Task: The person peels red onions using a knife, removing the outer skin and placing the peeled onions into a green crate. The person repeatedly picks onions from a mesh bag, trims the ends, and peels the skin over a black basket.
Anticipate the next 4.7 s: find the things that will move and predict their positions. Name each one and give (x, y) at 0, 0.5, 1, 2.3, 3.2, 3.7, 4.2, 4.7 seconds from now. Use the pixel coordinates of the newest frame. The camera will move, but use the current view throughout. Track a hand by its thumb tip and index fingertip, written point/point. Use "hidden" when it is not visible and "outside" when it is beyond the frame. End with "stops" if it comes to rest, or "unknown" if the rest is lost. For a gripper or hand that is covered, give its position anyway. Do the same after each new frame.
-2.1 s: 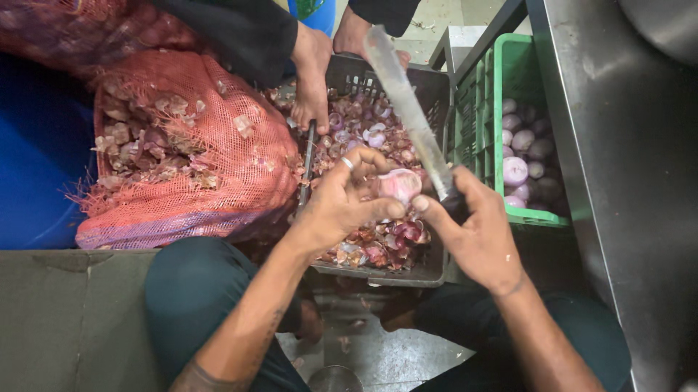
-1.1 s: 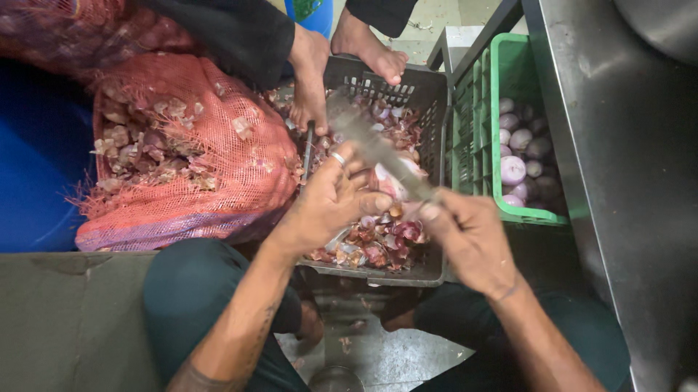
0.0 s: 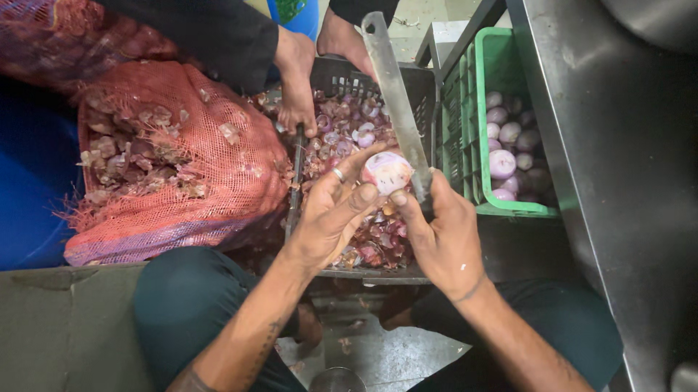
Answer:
long kitchen knife: (404, 122) (412, 124) (427, 122) (400, 140) (415, 125) (396, 132) (434, 131) (456, 124)
red onion: (387, 174) (394, 178) (373, 162) (390, 180) (393, 183) (392, 195) (390, 186) (395, 193)
left hand: (369, 192)/(385, 149) (379, 195)/(393, 150) (365, 183)/(363, 137) (375, 196)/(387, 150) (363, 177)/(390, 164) (396, 211)/(385, 175) (377, 189)/(391, 165) (387, 196)/(401, 181)
right hand: (397, 194)/(408, 179) (428, 175)/(417, 217) (453, 163)/(449, 210) (419, 187)/(416, 217) (410, 194)/(406, 167) (408, 211)/(409, 188) (412, 199)/(414, 178) (423, 194)/(425, 177)

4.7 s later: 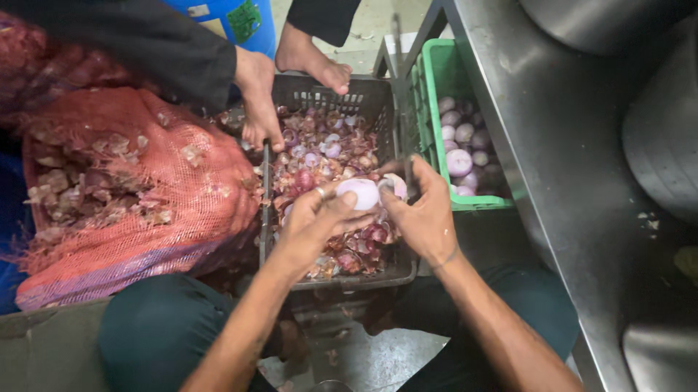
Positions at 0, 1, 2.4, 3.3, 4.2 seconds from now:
long kitchen knife: (405, 125) hidden (383, 144) (328, 223) (332, 245)
red onion: (357, 195) hidden (345, 190) (435, 168) hidden
left hand: (348, 198)/(362, 183) (137, 333)/(115, 323) (333, 190)/(343, 173) (447, 182)/(437, 151) (120, 188)/(91, 170)
right hand: (382, 193)/(382, 176) (143, 375)/(136, 346) (380, 197)/(379, 186) (361, 265)/(355, 245) (353, 275)/(350, 258)

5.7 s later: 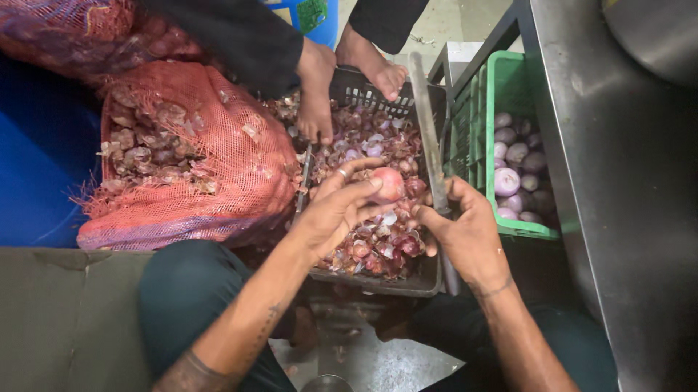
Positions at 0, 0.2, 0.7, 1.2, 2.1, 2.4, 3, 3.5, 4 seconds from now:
long kitchen knife: (433, 163) (421, 155) (491, 155) (432, 154) (410, 149) (402, 151) (431, 137) (439, 145) (410, 143)
red onion: (385, 185) (363, 177) (363, 194) (394, 184) (402, 194) (399, 191) (391, 184) (390, 185) (404, 199)
left hand: (373, 183)/(380, 165) (371, 177)/(355, 160) (384, 191)/(372, 191) (382, 203)/(397, 160) (396, 217)/(408, 169) (404, 214)/(404, 161) (396, 212)/(389, 164) (384, 208)/(388, 160) (393, 218)/(409, 173)
right hand: (413, 209)/(422, 202) (411, 211)/(420, 207) (455, 186)/(463, 184) (445, 189)/(428, 202) (414, 205)/(405, 201) (418, 192)/(409, 221) (419, 190)/(438, 195) (428, 193)/(453, 181) (410, 210)/(422, 204)

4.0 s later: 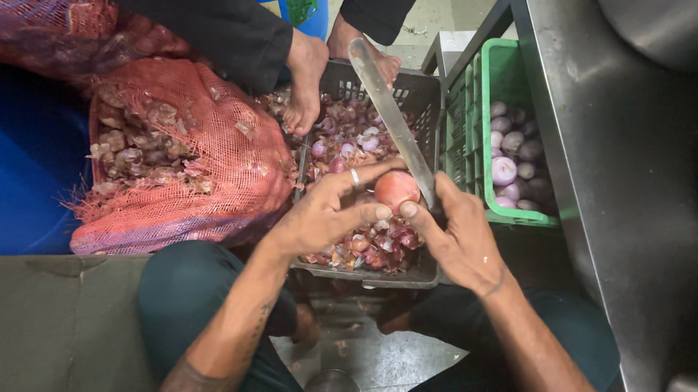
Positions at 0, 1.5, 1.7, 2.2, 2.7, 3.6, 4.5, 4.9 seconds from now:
long kitchen knife: (401, 135) (403, 136) (398, 142) (424, 134) (410, 129) (411, 126) (402, 139) (418, 138)
red onion: (397, 192) (402, 184) (397, 185) (373, 166) (400, 179) (399, 188) (389, 197) (399, 192)
left hand: (386, 212)/(401, 165) (397, 208)/(401, 156) (401, 204)/(398, 154) (377, 182)/(375, 141) (385, 190)/(392, 159) (373, 172)/(376, 176) (366, 169)/(364, 167) (368, 174)/(366, 176)
right hand: (402, 203)/(415, 196) (411, 192)/(408, 200) (414, 188)/(408, 211) (450, 166)/(445, 194) (405, 200)/(420, 189) (399, 210)/(419, 181) (381, 221)/(402, 186) (386, 206)/(413, 180)

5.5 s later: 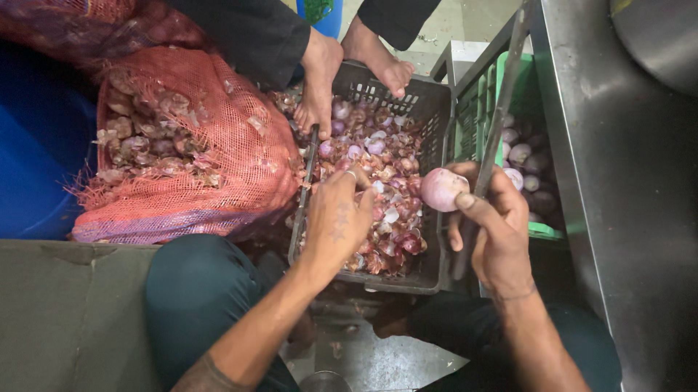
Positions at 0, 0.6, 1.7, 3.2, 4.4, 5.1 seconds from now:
long kitchen knife: (493, 142) (440, 158) (429, 135) (424, 152) hidden hidden
red onion: (444, 189) (407, 187) (413, 181) (415, 201) (417, 201) (408, 196)
left hand: (372, 192)/(366, 190) (402, 207)/(411, 161) (395, 186)/(413, 165) (416, 219)/(416, 180) (409, 203)/(411, 182) (413, 206)/(416, 177)
right hand: (460, 200)/(458, 170) (421, 215)/(453, 199) (411, 202)/(443, 202) (441, 220)/(437, 196) (443, 199)/(462, 197) (440, 199)/(463, 189)

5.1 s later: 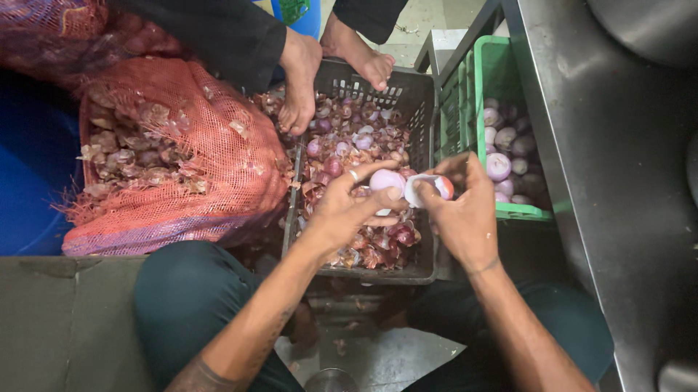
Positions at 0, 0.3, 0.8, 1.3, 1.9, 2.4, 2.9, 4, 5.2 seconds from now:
long kitchen knife: hidden (421, 138) (413, 149) (339, 226) (360, 252) (366, 245) (394, 194) (430, 221) (438, 139)
red onion: (387, 184) (381, 178) (366, 162) (501, 162) hidden hidden hidden hidden hidden
red onion: hidden hidden hidden hidden hidden hidden (267, 123) (382, 180) (380, 181)
left hand: (392, 194)/(395, 164) (388, 190)/(380, 159) (365, 166)/(367, 143) (520, 171)/(496, 120) (125, 136)/(108, 133) (181, 167)/(144, 166) (254, 114)/(270, 119) (388, 200)/(374, 161) (373, 205)/(384, 152)
right hand: (420, 185)/(442, 173) (406, 189)/(437, 159) (404, 193)/(418, 186) (375, 268)/(362, 240) (370, 269)/(391, 262) (374, 263)/(390, 247) (392, 219)/(413, 212) (405, 191)/(402, 184) (433, 182)/(440, 185)

